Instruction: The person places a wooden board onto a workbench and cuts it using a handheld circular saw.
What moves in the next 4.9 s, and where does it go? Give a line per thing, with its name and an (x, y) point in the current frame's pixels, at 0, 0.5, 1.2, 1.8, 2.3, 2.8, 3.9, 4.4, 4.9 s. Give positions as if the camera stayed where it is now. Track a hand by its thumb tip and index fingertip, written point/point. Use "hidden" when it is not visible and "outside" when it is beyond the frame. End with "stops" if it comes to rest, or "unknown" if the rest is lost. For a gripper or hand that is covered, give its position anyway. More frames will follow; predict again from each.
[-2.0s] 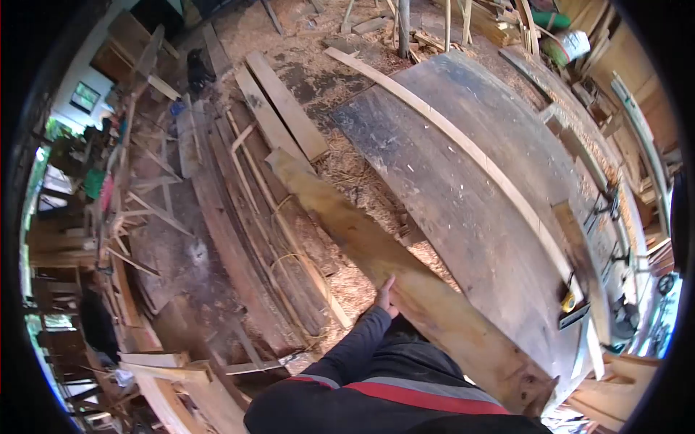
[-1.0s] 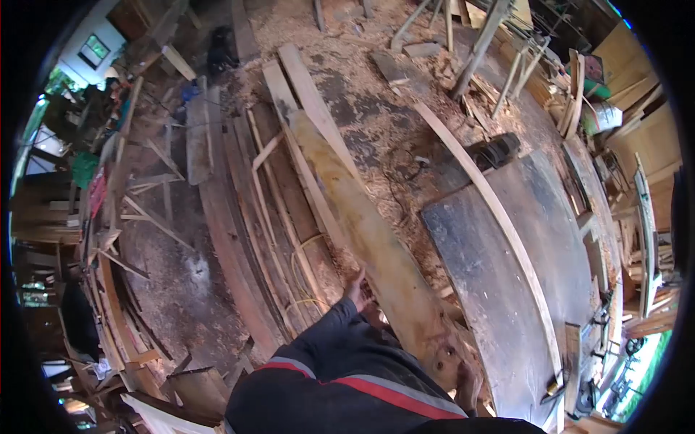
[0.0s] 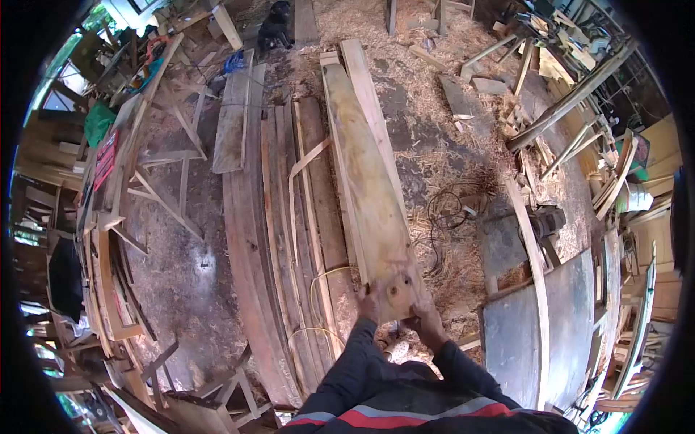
yellowish knotty wooden board: (365, 168) (359, 168) (352, 169) (351, 169) (353, 176) stops
pale planed wooden board: (375, 119) (375, 119) (375, 119) (375, 119) (375, 119) (375, 119) (382, 179) (386, 170) (395, 159)
left hand: (378, 282)/(378, 282) (372, 284)/(370, 281) (354, 290)/(355, 293) (356, 279)/(357, 280) (363, 302)/(361, 302) (394, 277)/(396, 281) (396, 234)/(383, 237) (397, 234)/(392, 235) (418, 249)/(418, 249)
right hand: (415, 306)/(408, 306) (405, 303)/(399, 305) (380, 287)/(375, 291) (374, 285)/(373, 287) (379, 288)/(377, 293) (490, 281)/(493, 278) (490, 279)/(490, 284) (491, 280)/(492, 284) (493, 282)/(497, 281)

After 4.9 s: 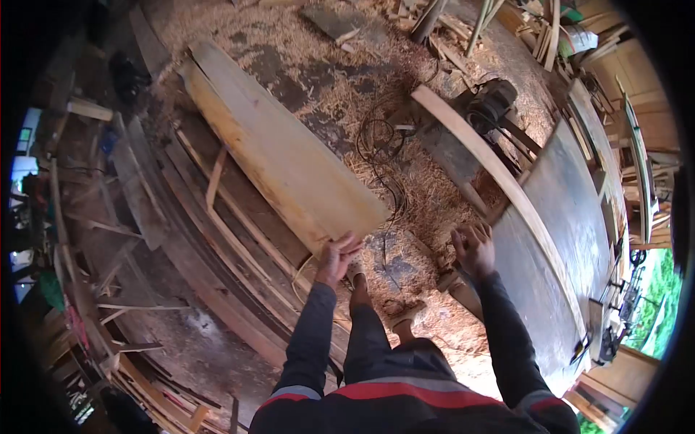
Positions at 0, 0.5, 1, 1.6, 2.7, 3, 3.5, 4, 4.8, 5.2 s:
pale planed wooden board: (277, 141) (526, 423) (512, 357) (512, 375) (551, 396) (568, 398) (568, 389) (554, 387) (580, 403) (582, 407)
left hand: (347, 235)/(350, 231) (483, 402)/(483, 392) (347, 260)/(362, 260) (404, 258)/(390, 257) (535, 352)/(521, 352) (550, 371)/(535, 364) (545, 369)/(527, 377) (537, 366)/(529, 367) (568, 363)/(561, 367) (571, 356)/(570, 355)
right hand: (454, 239)/(460, 233) (511, 376)/(507, 371) (576, 415)/(572, 410) (565, 418)/(555, 420) (544, 413)/(538, 420) (553, 406)/(547, 411) (558, 402)/(550, 408) (557, 403)/(557, 402) (551, 407)/(549, 405) (546, 406)/(545, 406)

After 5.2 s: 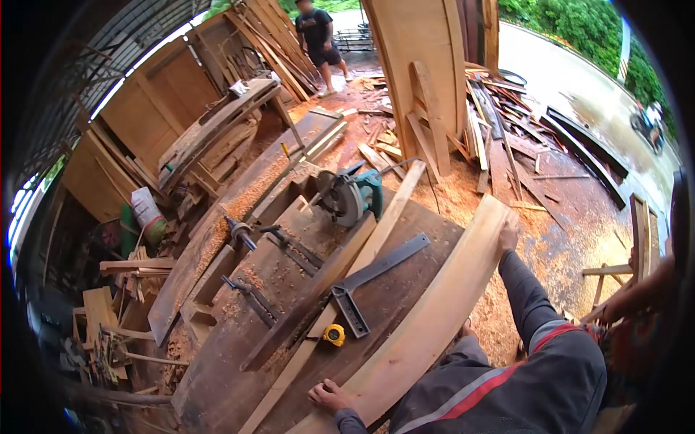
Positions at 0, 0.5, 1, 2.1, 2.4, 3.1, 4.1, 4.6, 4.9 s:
pale planed wooden board: (418, 339) (413, 343) (412, 345) (411, 340) (412, 344) (409, 345) (398, 324) (358, 323) (344, 338)
left hand: (327, 381)/(325, 387) (328, 382)/(325, 387) (328, 380)/(325, 386) (328, 382)/(325, 387) (329, 382)/(326, 387) (328, 381)/(325, 386) (358, 370)/(356, 359) (338, 351)/(331, 340) (334, 349)/(327, 337)
right hand: (504, 226)/(505, 221) (504, 226)/(510, 230) (502, 225)/(507, 232) (500, 224)/(508, 230) (503, 224)/(511, 232) (497, 222)/(503, 231) (486, 187)/(483, 200) (458, 277)/(470, 261) (456, 277)/(468, 260)

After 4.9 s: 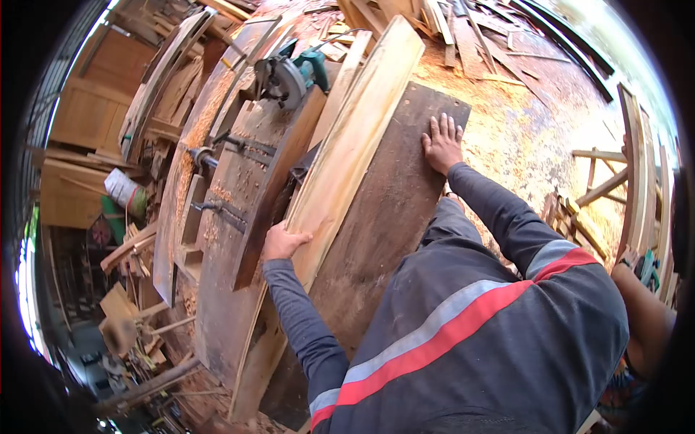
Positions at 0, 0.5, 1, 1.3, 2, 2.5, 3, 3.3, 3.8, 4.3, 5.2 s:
pale planed wooden board: (315, 222) (294, 266) (295, 278) (309, 230) (315, 240) (292, 270) (289, 269) (294, 279) (352, 274) (356, 260) (359, 253)
left hand: (306, 237)/(297, 225) (316, 238)/(310, 232) (313, 241)/(300, 235) (312, 233)/(301, 227) (325, 238)/(313, 234) (305, 238)/(295, 221) (305, 234)/(298, 221) (312, 246)/(305, 239) (374, 278)/(356, 261) (349, 269)/(325, 264) (333, 255)/(328, 264)
right hand: (424, 135)/(434, 117) (431, 145)/(424, 136) (426, 136)/(432, 119) (426, 138)/(431, 120) (427, 141)/(427, 125) (423, 137)/(432, 118) (424, 136)/(433, 117) (425, 135)/(433, 117) (392, 142)/(400, 112) (399, 165)/(397, 146) (403, 166)/(401, 146)

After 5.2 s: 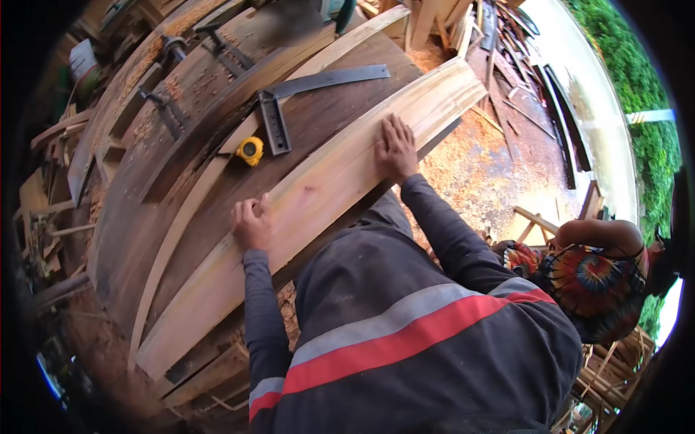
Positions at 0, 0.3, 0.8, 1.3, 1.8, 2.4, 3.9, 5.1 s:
pale planed wooden board: (295, 206) (295, 206) (316, 196) (316, 192) (316, 189) (344, 173) (417, 142) (395, 151)
left hand: (266, 197)/(256, 206) (285, 206)/(265, 193) (317, 214)/(296, 191) unknown
right hand: (379, 137)/(387, 118) (372, 159)/(382, 132) (361, 196)/(371, 163) unknown

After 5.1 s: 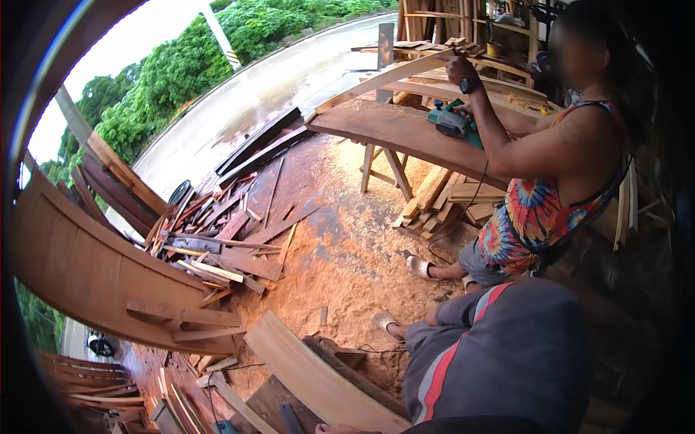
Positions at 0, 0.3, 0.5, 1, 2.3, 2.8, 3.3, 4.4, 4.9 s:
pale planed wooden board: (353, 410) (355, 415) (355, 415) (355, 415) (355, 415) (355, 415) (355, 415) (355, 415) (312, 412)
teal handheld circular saw: (225, 427) (225, 427) (225, 427) (225, 427) outside outside outside (251, 293) (256, 299)
left hand: (316, 410)/(309, 412) (314, 425)/(313, 426) (319, 422)/(316, 424) (327, 428)/(322, 427) (316, 433)/outside outside (319, 431)/(323, 432) (287, 399)/(287, 402) (262, 350)/(250, 359)
right hand: (426, 329)/(426, 325) (424, 327)/(424, 324) (423, 328)/(423, 326) (428, 329)/(428, 326) (256, 430)/(254, 428) (249, 430)/(249, 431) (210, 419)/(209, 421) (272, 287)/(268, 285) (276, 291)/(274, 290)

